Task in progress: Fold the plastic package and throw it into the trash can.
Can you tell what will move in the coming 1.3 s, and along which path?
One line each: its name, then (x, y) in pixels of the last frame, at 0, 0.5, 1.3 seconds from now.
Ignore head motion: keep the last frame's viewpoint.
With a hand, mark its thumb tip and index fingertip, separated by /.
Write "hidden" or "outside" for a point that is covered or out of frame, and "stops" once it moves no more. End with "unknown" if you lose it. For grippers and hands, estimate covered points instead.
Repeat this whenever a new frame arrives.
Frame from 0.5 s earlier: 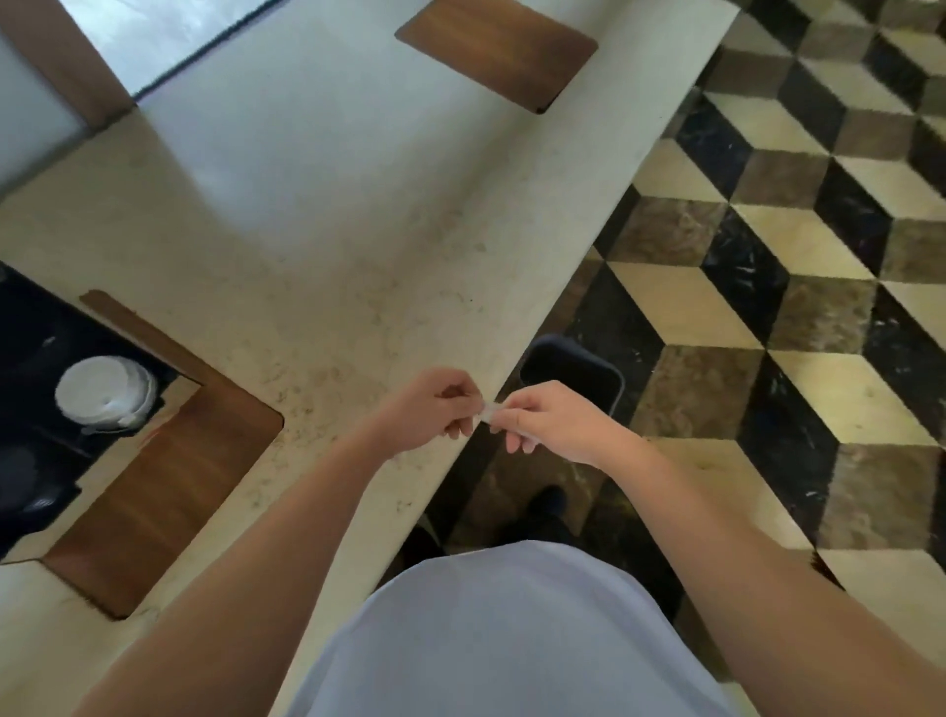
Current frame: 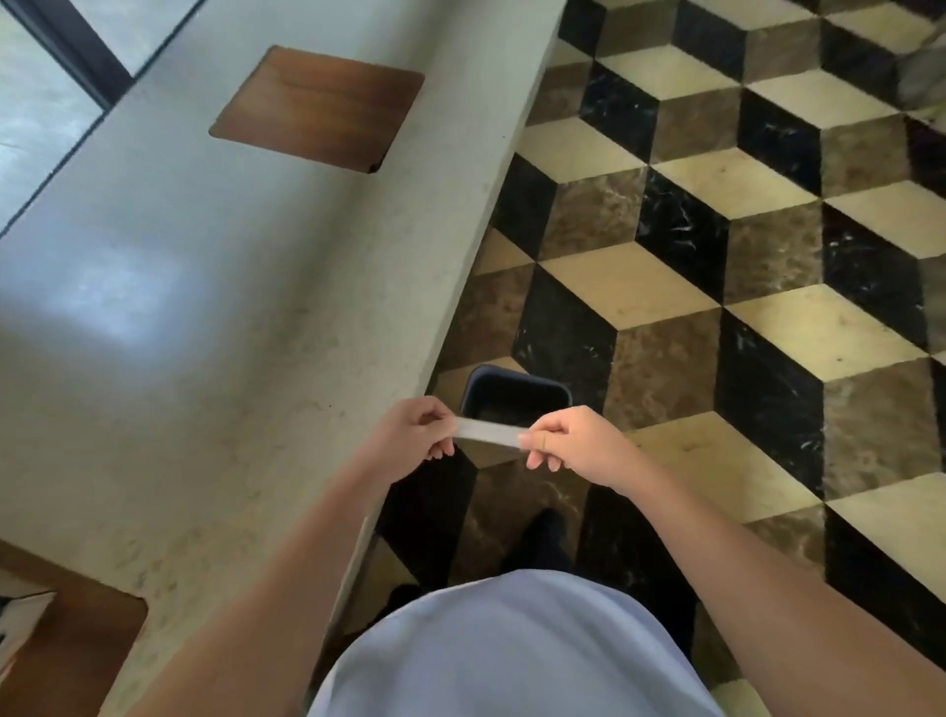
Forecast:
translucent white plastic package strip: (489, 432) (534, 346) (511, 405)
left hand: (450, 423)/(458, 430) (491, 315)/(495, 320) (449, 321)/(459, 294)
right hand: (523, 434)/(519, 449) (571, 362)/(570, 368) (530, 414)/(528, 418)

